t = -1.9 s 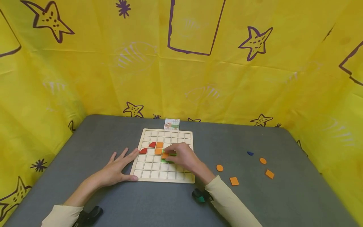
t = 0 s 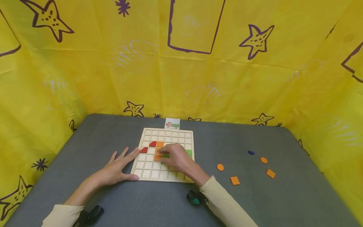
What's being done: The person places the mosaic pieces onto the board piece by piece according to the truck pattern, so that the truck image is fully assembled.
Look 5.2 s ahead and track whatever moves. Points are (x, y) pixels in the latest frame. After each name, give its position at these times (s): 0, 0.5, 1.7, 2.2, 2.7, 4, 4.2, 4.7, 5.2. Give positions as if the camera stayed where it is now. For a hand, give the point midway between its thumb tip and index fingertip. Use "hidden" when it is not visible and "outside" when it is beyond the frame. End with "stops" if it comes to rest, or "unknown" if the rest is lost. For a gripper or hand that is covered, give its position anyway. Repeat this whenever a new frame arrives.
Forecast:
orange square tile: (235, 180) (235, 180) (235, 180) (235, 180) (235, 180) (201, 164) (196, 161) (182, 158) (169, 155)
right hand: (156, 158) (168, 158) (220, 168) (234, 179) (234, 182) (199, 165) (194, 163) (180, 160) (166, 156)

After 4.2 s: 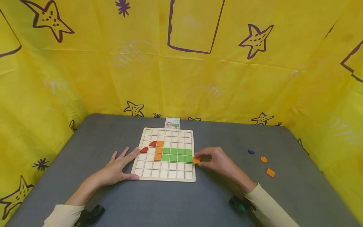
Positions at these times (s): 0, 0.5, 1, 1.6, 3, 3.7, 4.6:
orange square tile: (196, 160) (182, 158) (169, 154) (155, 155) (150, 157) stops
right hand: (195, 162) (180, 159) (167, 156) (151, 156) (151, 159) (166, 162) (203, 158)

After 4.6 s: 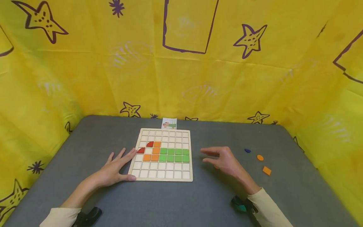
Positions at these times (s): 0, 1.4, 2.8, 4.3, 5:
orange square tile: (267, 170) (267, 171) (247, 161) (208, 155) (190, 154)
right hand: (200, 158) (265, 166) (246, 161) (206, 157) (187, 155)

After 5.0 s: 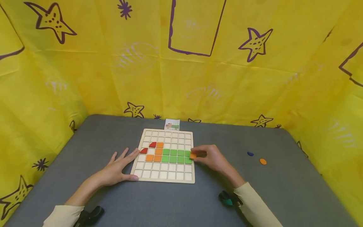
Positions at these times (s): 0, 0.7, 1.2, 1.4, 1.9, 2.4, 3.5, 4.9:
orange square tile: (193, 156) (177, 155) (167, 155) (163, 155) (150, 156) (142, 156) stops
right hand: (190, 157) (174, 156) (163, 156) (159, 156) (145, 158) (136, 157) (138, 157) (192, 147)

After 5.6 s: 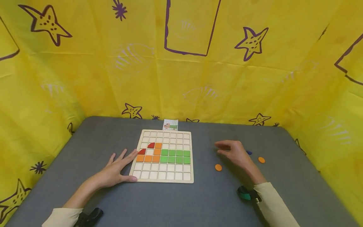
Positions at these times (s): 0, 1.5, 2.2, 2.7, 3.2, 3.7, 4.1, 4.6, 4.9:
blue semicircle tile: (250, 153) (245, 152) (240, 152) (228, 151) (215, 148) (201, 147) (188, 148) (173, 149) (165, 151)
right hand: (215, 149) (245, 151) (239, 152) (227, 151) (213, 148) (198, 147) (185, 149) (170, 150) (162, 151)

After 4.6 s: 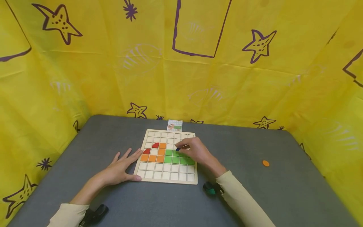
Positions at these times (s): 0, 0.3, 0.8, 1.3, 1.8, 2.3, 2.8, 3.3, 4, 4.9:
blue semicircle tile: (178, 149) (169, 151) (160, 150) (153, 151) stops
right hand: (175, 150) (166, 152) (155, 152) (148, 152) (147, 153) (152, 151) (168, 151) (187, 155) (209, 162) (219, 172)

